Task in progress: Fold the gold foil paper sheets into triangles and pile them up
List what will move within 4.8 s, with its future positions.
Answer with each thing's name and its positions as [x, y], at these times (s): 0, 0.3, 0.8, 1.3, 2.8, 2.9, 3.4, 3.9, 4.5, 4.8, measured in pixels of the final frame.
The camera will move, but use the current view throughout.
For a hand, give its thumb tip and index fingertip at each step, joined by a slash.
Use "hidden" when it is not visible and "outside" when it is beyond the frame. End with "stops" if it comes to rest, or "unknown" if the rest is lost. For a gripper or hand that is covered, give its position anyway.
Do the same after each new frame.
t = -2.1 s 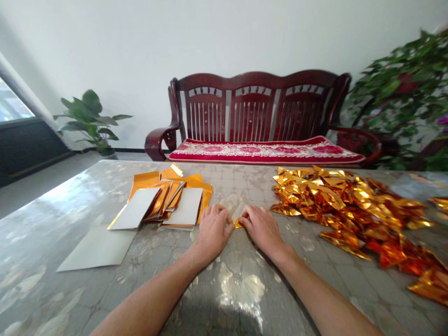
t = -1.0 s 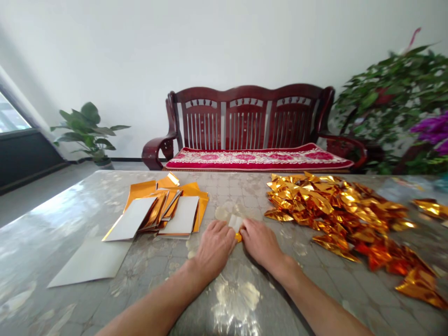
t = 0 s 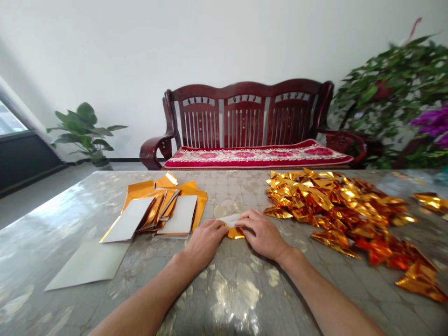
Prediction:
left hand: [224, 235]/[228, 235] [226, 238]/[227, 239] [226, 237]/[228, 236] [216, 227]/[224, 230] [227, 233]/[232, 238] [227, 234]/[232, 239] [227, 235]/[229, 240] [227, 231]/[226, 239] stops
right hand: [248, 228]/[236, 226] [244, 237]/[238, 233] [235, 236]/[237, 232] [236, 230]/[232, 230] [238, 232]/[237, 235] [238, 232]/[238, 235] [238, 231]/[237, 235] [239, 233]/[236, 234] [234, 232]/[235, 234] [236, 231]/[236, 233]

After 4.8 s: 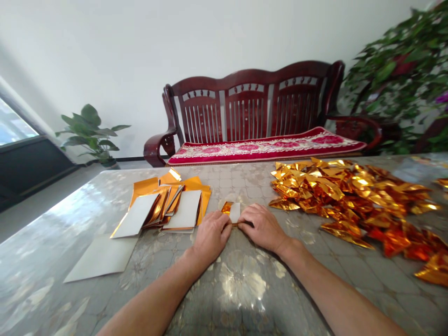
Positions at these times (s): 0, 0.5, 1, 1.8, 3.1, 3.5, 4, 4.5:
gold foil paper sheet with white backing: [233, 213] [233, 214] [232, 215] [233, 214] [233, 219] [237, 225] [239, 217] [244, 225]
left hand: [229, 224]/[228, 229] [229, 226]/[231, 231] [230, 228]/[231, 232] [232, 228]/[231, 234] [218, 217]/[221, 215] [210, 228]/[229, 223] [228, 222]/[229, 225] [242, 232]/[239, 238]
right hand: [241, 224]/[241, 226] [238, 225]/[239, 228] [238, 224]/[240, 227] [238, 224]/[238, 225] [252, 216]/[249, 214] [255, 224]/[250, 209] [253, 223]/[253, 202] [252, 218]/[255, 219]

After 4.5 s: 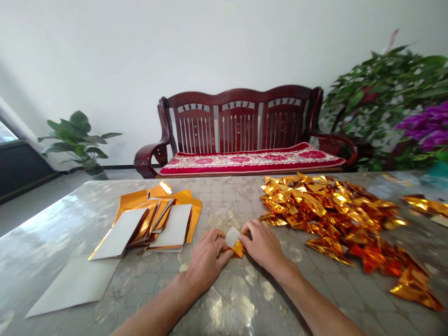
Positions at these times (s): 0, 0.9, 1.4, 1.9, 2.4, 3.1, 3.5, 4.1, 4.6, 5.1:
gold foil paper sheet with white backing: [234, 243] [235, 250] [233, 243] [228, 248] [229, 254] [228, 248] [229, 251] [228, 253] [225, 255] [221, 256]
left hand: [231, 250]/[228, 257] [229, 253]/[227, 250] [227, 245]/[225, 244] [228, 233]/[231, 235] [228, 231]/[225, 240] [226, 227]/[224, 234] [227, 230]/[227, 235] [225, 229]/[225, 237] [225, 230]/[221, 240] [224, 235]/[223, 242]
right hand: [242, 235]/[245, 236] [246, 239]/[248, 238] [238, 236]/[239, 238] [236, 232]/[236, 234] [236, 233]/[236, 235] [234, 232]/[232, 222] [235, 233]/[235, 231] [235, 234]/[231, 234] [233, 237]/[226, 235] [240, 245]/[224, 243]

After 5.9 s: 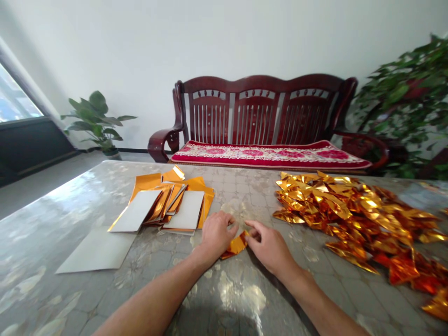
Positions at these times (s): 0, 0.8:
right hand: [247, 235]/[243, 223] [252, 231]/[249, 230]

